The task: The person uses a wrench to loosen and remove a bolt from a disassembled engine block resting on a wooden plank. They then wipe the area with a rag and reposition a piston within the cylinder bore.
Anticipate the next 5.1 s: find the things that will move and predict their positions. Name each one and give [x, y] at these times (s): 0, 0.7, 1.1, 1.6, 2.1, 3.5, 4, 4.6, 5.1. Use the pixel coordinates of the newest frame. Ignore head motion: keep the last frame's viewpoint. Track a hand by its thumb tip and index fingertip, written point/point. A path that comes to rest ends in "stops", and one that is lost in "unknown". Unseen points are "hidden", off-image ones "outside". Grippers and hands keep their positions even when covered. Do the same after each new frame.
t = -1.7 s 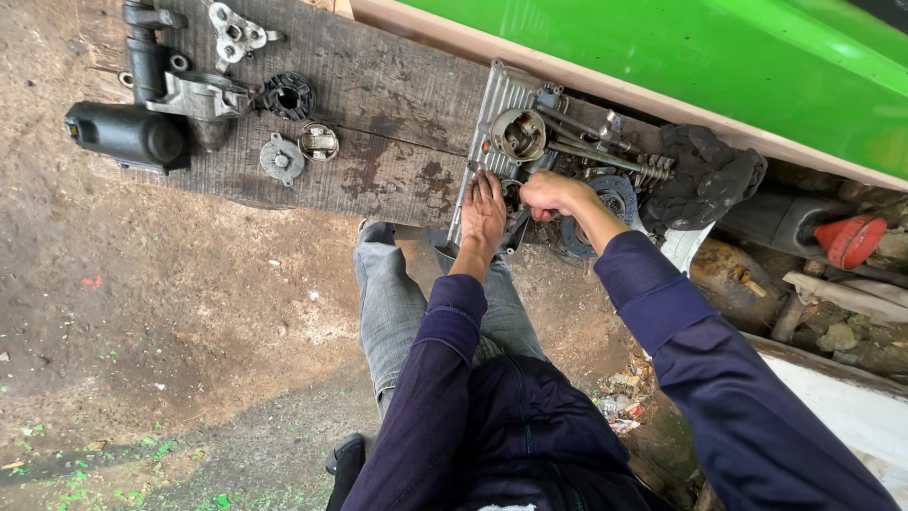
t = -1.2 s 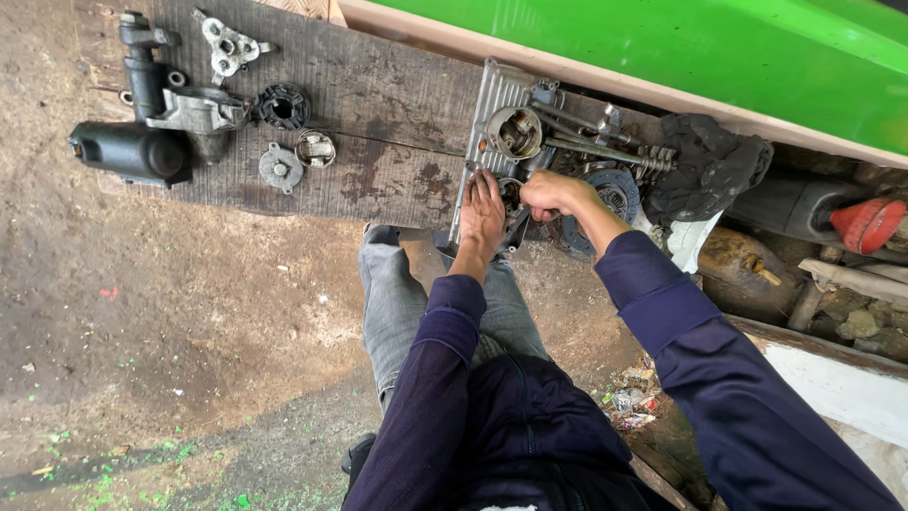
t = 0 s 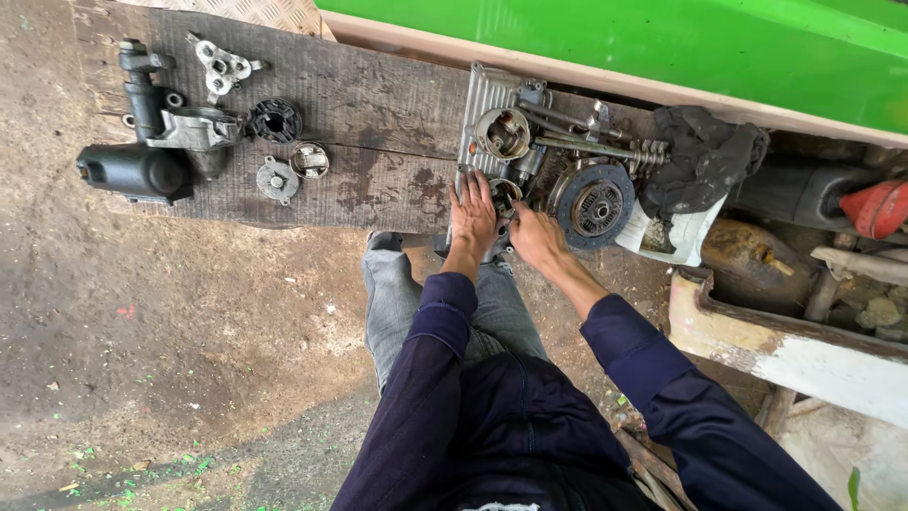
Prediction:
right hand: [519, 223]/[518, 203] [533, 208]/[521, 203] [522, 235]/[518, 211] [521, 216]/[518, 205] [519, 222]/[512, 213] [510, 223]/[510, 229] [513, 227]/[520, 230] [533, 219]/[524, 216] [519, 222]/[519, 221]

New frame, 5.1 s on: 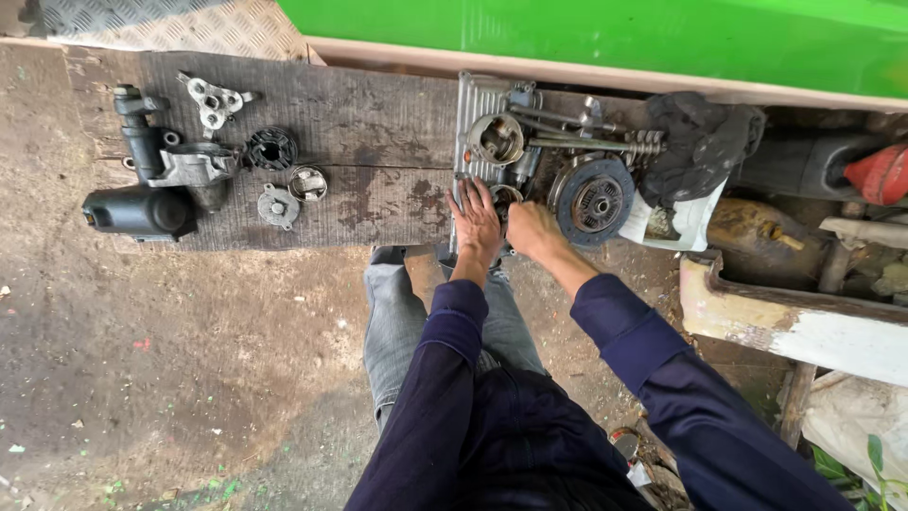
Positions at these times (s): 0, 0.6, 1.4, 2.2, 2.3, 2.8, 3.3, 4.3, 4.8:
small metal wrench with dark handle: [514, 212] [508, 211] [498, 205] [484, 214] [485, 210] [493, 201] [475, 210] [487, 213] [493, 215]
left hand: [492, 222]/[475, 173] [510, 223]/[473, 175] [471, 216]/[439, 188] [467, 221]/[472, 176] [466, 222]/[476, 174] [464, 222]/[476, 177] [466, 218]/[480, 177] [471, 210]/[493, 167] [472, 216]/[487, 177]
right hand: [520, 224]/[519, 222] [513, 226]/[510, 210] [497, 228]/[501, 200] [486, 237]/[488, 212] [494, 238]/[491, 212] [507, 226]/[498, 201] [479, 223]/[478, 220] [500, 220]/[496, 220] [505, 225]/[500, 226]

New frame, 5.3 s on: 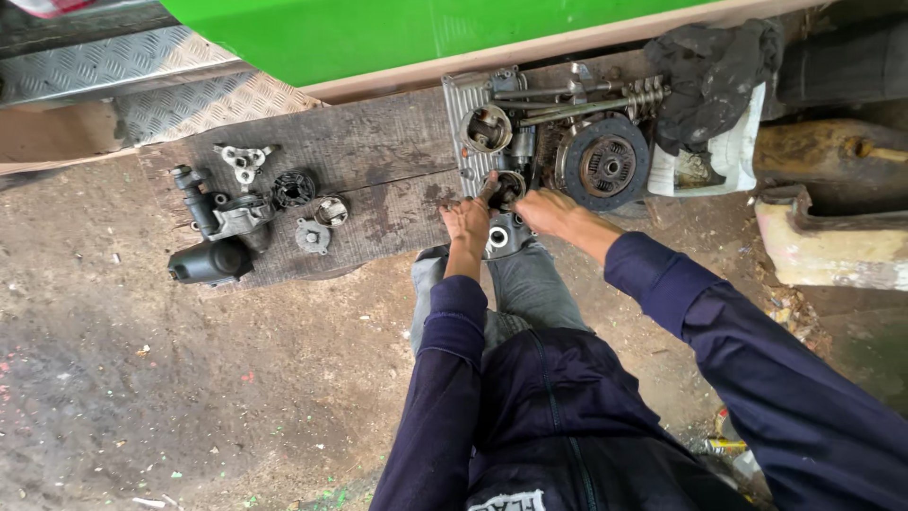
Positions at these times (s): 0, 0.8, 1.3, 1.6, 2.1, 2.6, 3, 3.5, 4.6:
small metal wrench with dark handle: [509, 204] [505, 203] [503, 203] [508, 212] [504, 213] [500, 214] [491, 203] [487, 217] [494, 218]
left hand: [494, 212]/[496, 169] [492, 215]/[495, 174] [490, 217]/[493, 175] [490, 218]/[492, 174] [489, 218]/[489, 176] [477, 221]/[486, 178] [481, 222]/[481, 179] [479, 225]/[480, 180] [474, 228]/[476, 182]
right hand: [532, 211]/[513, 211] [518, 213]/[514, 214] [503, 208]/[498, 200] [511, 224]/[507, 219] [505, 204]/[502, 205] [508, 227]/[507, 227] [497, 210]/[494, 207] [499, 240]/[493, 219] [512, 229]/[509, 236]

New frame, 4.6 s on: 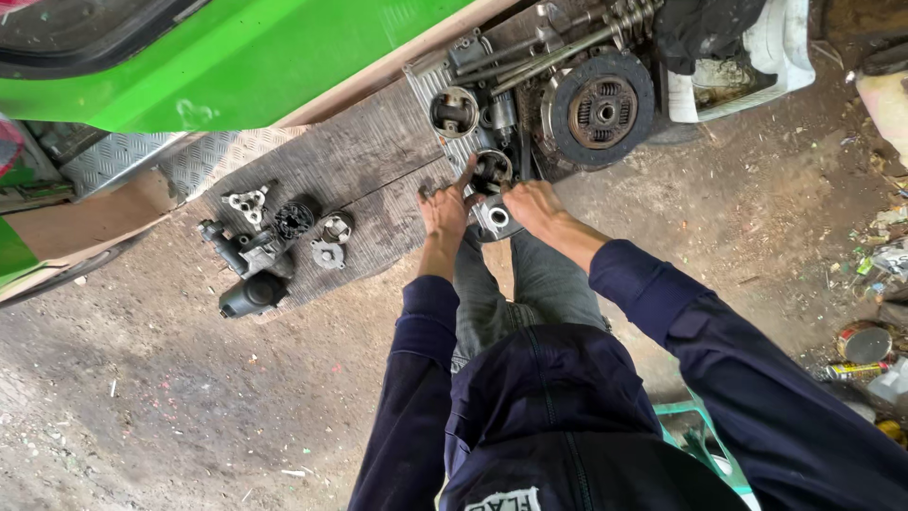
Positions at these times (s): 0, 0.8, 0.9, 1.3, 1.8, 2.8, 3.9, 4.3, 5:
small metal wrench with dark handle: [502, 187] [524, 204] [530, 206] [543, 184] [531, 181] [516, 167] stops
left hand: [481, 204]/[472, 156] [496, 138]/[506, 133] [490, 143]/[497, 140] [481, 165]/[464, 167] [482, 157]/[465, 170] [503, 186]/[466, 133] [497, 188]/[469, 141] stops
right hand: [524, 195]/[523, 203] [522, 210]/[530, 195] [526, 212]/[533, 198] [544, 195]/[547, 180] [537, 193]/[538, 169] [531, 177]/[528, 160] [530, 184]/[526, 164] [546, 176]/[525, 153] [526, 176]/[525, 162]

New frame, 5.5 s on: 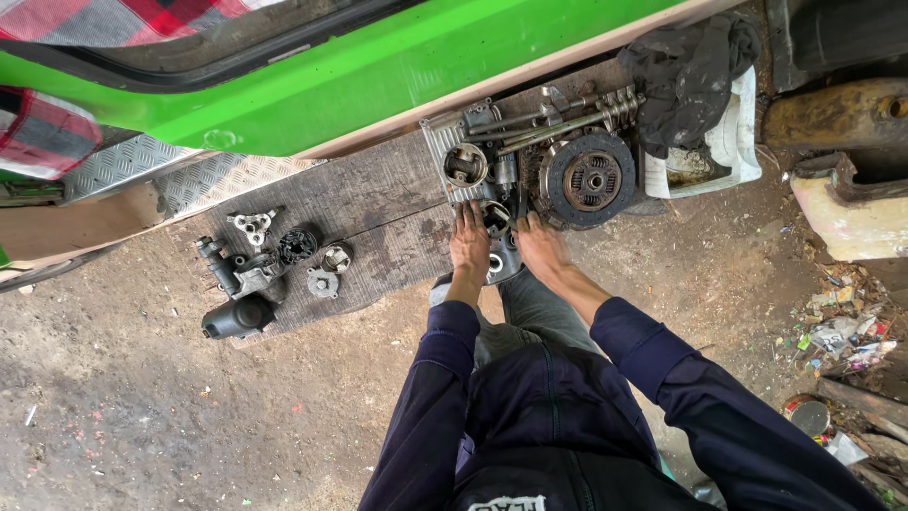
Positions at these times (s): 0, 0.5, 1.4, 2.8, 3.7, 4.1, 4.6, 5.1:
right hand: [518, 233]/[524, 223] [511, 235]/[511, 241] [512, 230]/[518, 236] [532, 218]/[530, 223] [549, 243]/[518, 217] [520, 236]/[513, 228] [519, 237]/[513, 225] [520, 226]/[513, 220]

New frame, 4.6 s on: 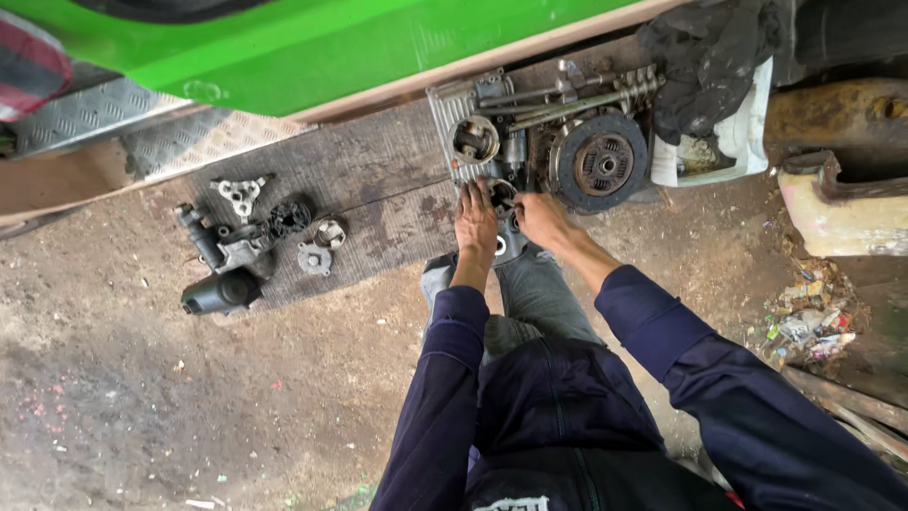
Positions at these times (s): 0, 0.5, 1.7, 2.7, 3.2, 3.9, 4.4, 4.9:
small metal wrench with dark handle: [514, 207] [513, 203] [515, 183] [516, 184] [518, 192] [514, 193] [517, 188] [508, 202]
right hand: [519, 217]/[513, 206] [521, 207]/[514, 200] [532, 196]/[531, 199] [535, 196]/[529, 195] [531, 206]/[527, 200] [525, 212]/[515, 196] [528, 197]/[521, 189] [514, 202]/[507, 196]

